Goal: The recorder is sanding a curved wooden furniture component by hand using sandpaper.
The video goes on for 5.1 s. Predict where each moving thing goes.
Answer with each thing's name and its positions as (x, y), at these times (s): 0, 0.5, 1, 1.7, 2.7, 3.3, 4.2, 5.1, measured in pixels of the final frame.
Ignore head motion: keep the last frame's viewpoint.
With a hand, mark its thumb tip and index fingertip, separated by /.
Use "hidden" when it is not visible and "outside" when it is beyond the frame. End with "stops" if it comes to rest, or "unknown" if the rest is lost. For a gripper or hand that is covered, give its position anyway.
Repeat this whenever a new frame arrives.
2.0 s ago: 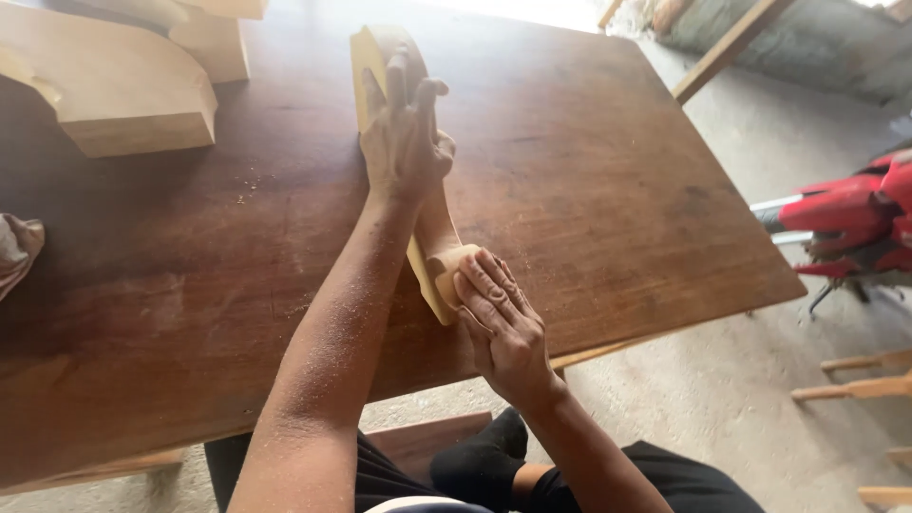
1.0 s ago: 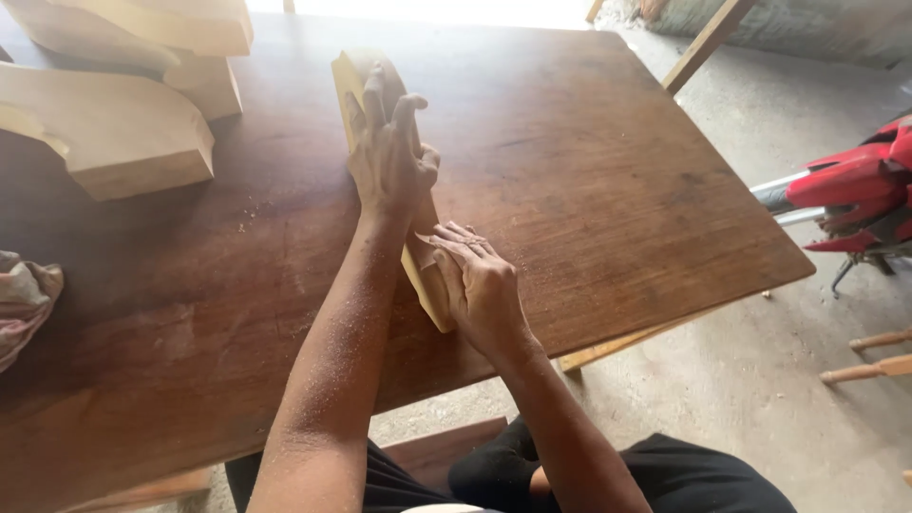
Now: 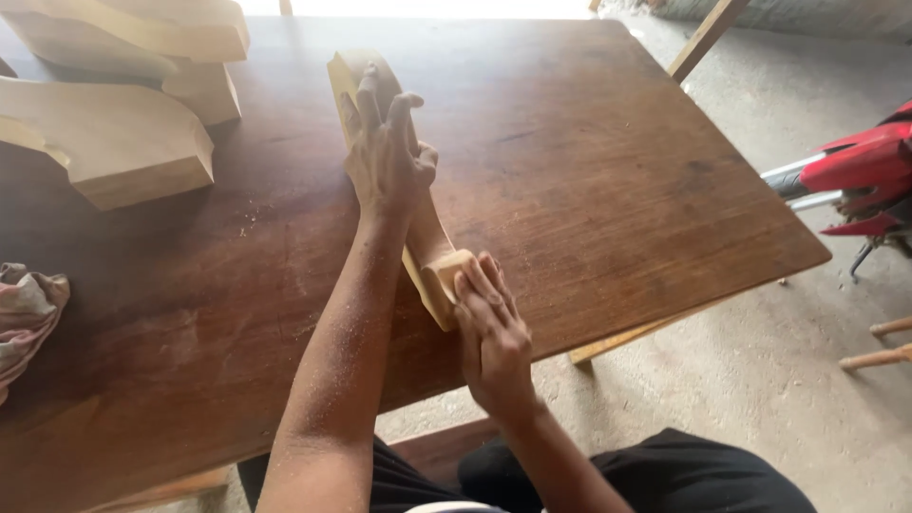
curved wooden furniture leg: (413, 207) (411, 199) (421, 180) (343, 95) (491, 131) (403, 115) (476, 127) (446, 129)
piece of sandpaper: (463, 278) (506, 317) (453, 286) (450, 277) (454, 250) (442, 240) (481, 250) (503, 230)
left hand: (407, 148)/(412, 106) (419, 133)/(364, 73) (453, 149)/(394, 118) (448, 174)/(275, 169) (527, 180)/(463, 135) (435, 145)/(383, 112) (486, 216)/(424, 141) (482, 217)/(445, 189)
right hand: (461, 303)/(458, 272) (511, 344)/(495, 323) (466, 322)/(444, 300) (457, 263)/(451, 240) (466, 237)/(449, 268) (450, 233)/(436, 228) (508, 227)/(485, 235) (490, 228)/(497, 240)

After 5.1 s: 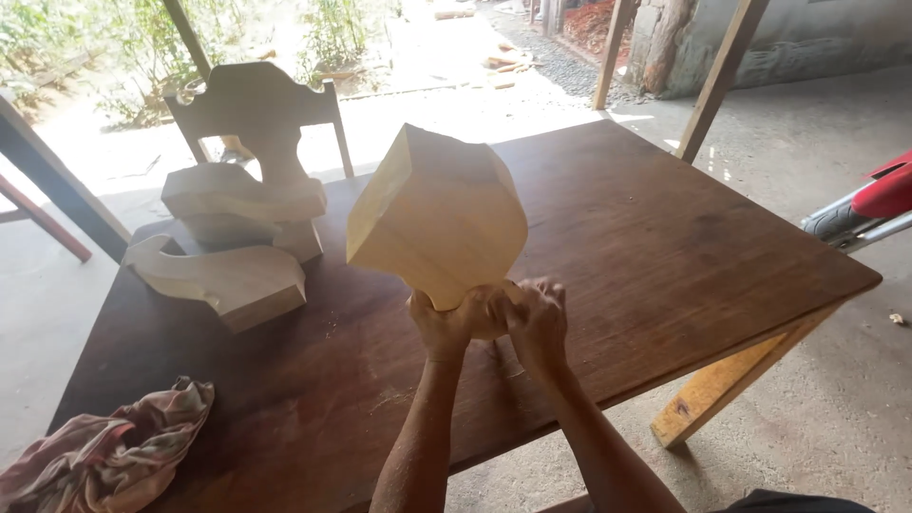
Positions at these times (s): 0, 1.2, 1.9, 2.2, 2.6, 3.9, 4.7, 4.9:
curved wooden furniture leg: (442, 228) (408, 225) (431, 238) (420, 243) (382, 247) (399, 279) (346, 315) (345, 328)
piece of sandpaper: (509, 295) (482, 286) (512, 270) (524, 264) (493, 263) hidden (469, 271) (473, 276)
left hand: (481, 285)/(451, 271) (467, 283)/(413, 268) (485, 303)/(418, 276) (476, 311)/(419, 284) (457, 297)/(404, 286) (476, 304)/(458, 307) (432, 308)/(410, 272) (413, 297)/(410, 264)
right hand: (497, 295)/(506, 304) (473, 282)/(477, 276) (477, 282)/(485, 275) (514, 270)/(509, 266) (484, 263)/(497, 255) (469, 260)/(471, 256) (454, 279)/(463, 292) (466, 276)/(466, 273)

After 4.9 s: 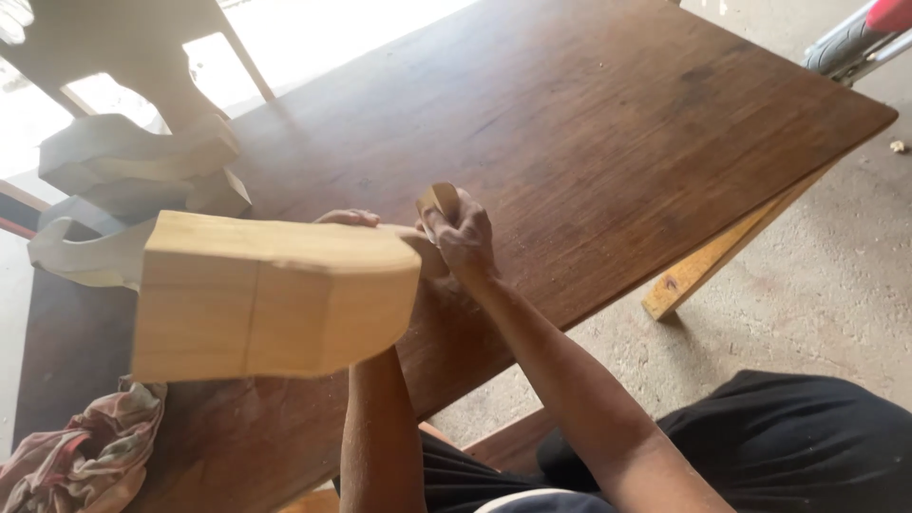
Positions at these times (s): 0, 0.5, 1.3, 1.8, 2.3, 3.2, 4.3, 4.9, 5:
curved wooden furniture leg: (285, 296) (201, 270) (213, 267) (273, 238) (364, 233) (472, 245) (429, 248) stops
piece of sandpaper: (437, 202) (419, 226) (417, 254) (459, 291) (439, 262) (450, 301) (448, 274) (450, 266) (444, 260)
left hand: (360, 246)/(352, 204) (306, 247)/(334, 218) (296, 252)/(333, 225) (305, 249)/(359, 227) (324, 230)/(368, 207) (384, 257)/(411, 243) (435, 363)/(383, 337) stops
right hand: (428, 205)/(429, 199) (403, 248)/(409, 236) (409, 264)/(410, 245) (443, 301)/(446, 295) (425, 277)/(424, 268) (428, 303)/(448, 304) (429, 276)/(447, 274) (436, 277)/(458, 281) (431, 261)/(450, 263)

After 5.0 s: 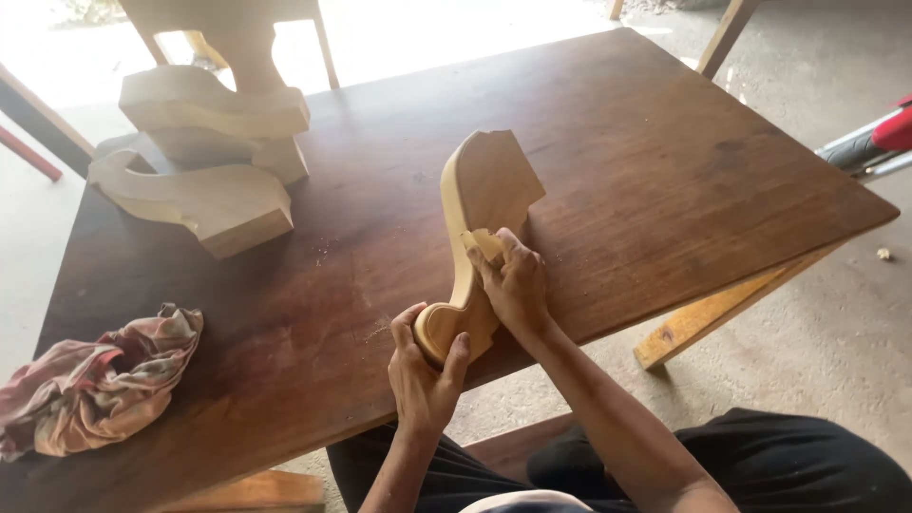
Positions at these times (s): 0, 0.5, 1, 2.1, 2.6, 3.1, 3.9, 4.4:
curved wooden furniture leg: (477, 228) (475, 230) (476, 224) (417, 342) (510, 284) (516, 256) (518, 255) (517, 248)
piece of sandpaper: (482, 245) (457, 288) (457, 278) (463, 243) (498, 235) (530, 186) (537, 180) (518, 207)
left hand: (465, 334)/(422, 304) (447, 327)/(410, 299) (443, 323)/(409, 296) (313, 350)/(317, 293) (453, 275)/(458, 207) (462, 265)/(460, 210) (522, 299)/(447, 185) (523, 286)/(448, 171)
right hand: (470, 244)/(486, 249) (448, 276)/(454, 282) (447, 281)/(464, 294) (458, 238)/(480, 251) (491, 233)/(510, 248) (515, 194)/(526, 209) (527, 174)/(521, 196) (504, 207)/(510, 229)

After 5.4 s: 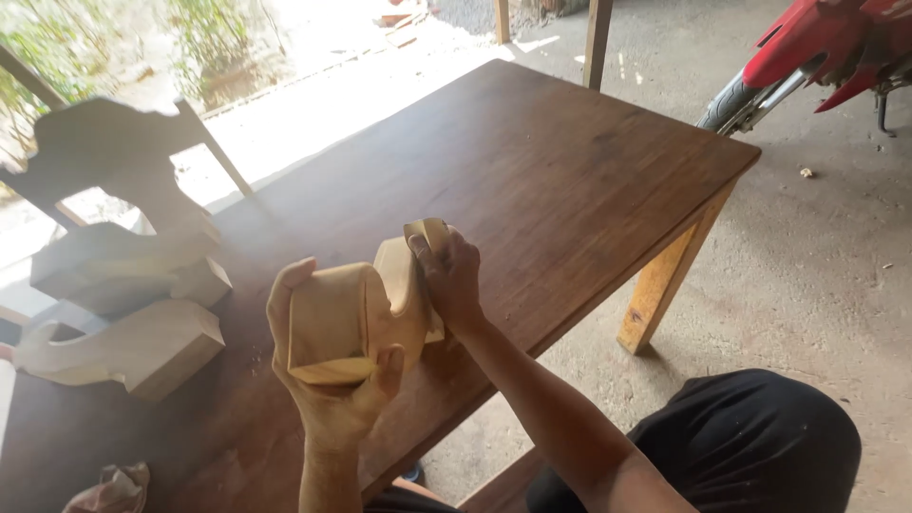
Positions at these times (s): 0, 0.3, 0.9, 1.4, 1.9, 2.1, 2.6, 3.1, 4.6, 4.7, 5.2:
curved wooden furniture leg: (388, 302) (377, 300) (380, 298) (362, 339) (370, 384) (371, 367) (380, 339) (378, 351) (367, 344) stops
piece of sandpaper: (426, 237) (424, 265) (409, 229) (398, 249) (382, 287) (403, 230) (443, 205) (426, 232) (424, 225) (423, 198) (415, 222)
left hand: (397, 342)/(305, 264) (394, 341)/(304, 260) (384, 343)/(301, 259) (349, 465)/(284, 377) outside/(298, 471) (356, 497)/(296, 470) (405, 420)/(327, 360) (416, 319)/(352, 306) (404, 318)/(343, 304) (402, 318)/(344, 303) (397, 314)/(339, 299)
right hand: (415, 233)/(420, 249) (413, 261)/(415, 266) (388, 242)/(397, 238) (389, 252)/(399, 241) (367, 290)/(380, 285) (393, 232)/(411, 233) (428, 212)/(430, 218) (416, 227)/(434, 214) (413, 216)/(434, 202) (412, 200)/(428, 200) (400, 223)/(411, 226)

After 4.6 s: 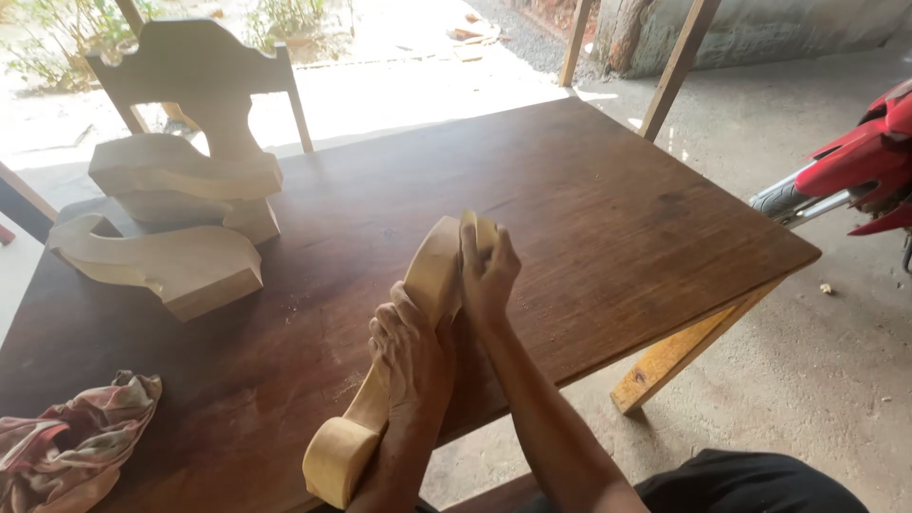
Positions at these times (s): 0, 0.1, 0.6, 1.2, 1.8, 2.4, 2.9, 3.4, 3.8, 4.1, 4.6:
curved wooden furniture leg: (406, 331) (408, 329) (406, 329) (398, 323) (392, 324) (392, 327) (392, 328) (398, 322) (387, 325) (399, 332) (396, 321)
piece of sandpaper: (479, 232) (483, 207) (474, 227) (450, 231) (459, 201) (450, 201) (454, 194) (452, 206) (477, 206) (523, 260) (487, 280)
left hand: (447, 315)/(393, 286) (444, 315)/(394, 285) (441, 309)/(391, 280) (441, 305)/(389, 275) (430, 300)/(382, 274) (429, 303)/(380, 277) (428, 302)/(379, 279) (430, 302)/(383, 281) (440, 314)/(392, 284) (432, 344)/(396, 301) (419, 326)/(385, 292)
right hand: (473, 221)/(494, 213) (474, 206)/(486, 210) (460, 224)/(468, 230) (438, 231)/(450, 236) (449, 213)/(464, 210) (443, 207)/(459, 191) (443, 201)/(455, 206) (443, 217)/(459, 218) (470, 216)/(483, 218) (490, 272)/(496, 275) (468, 286)/(482, 280)

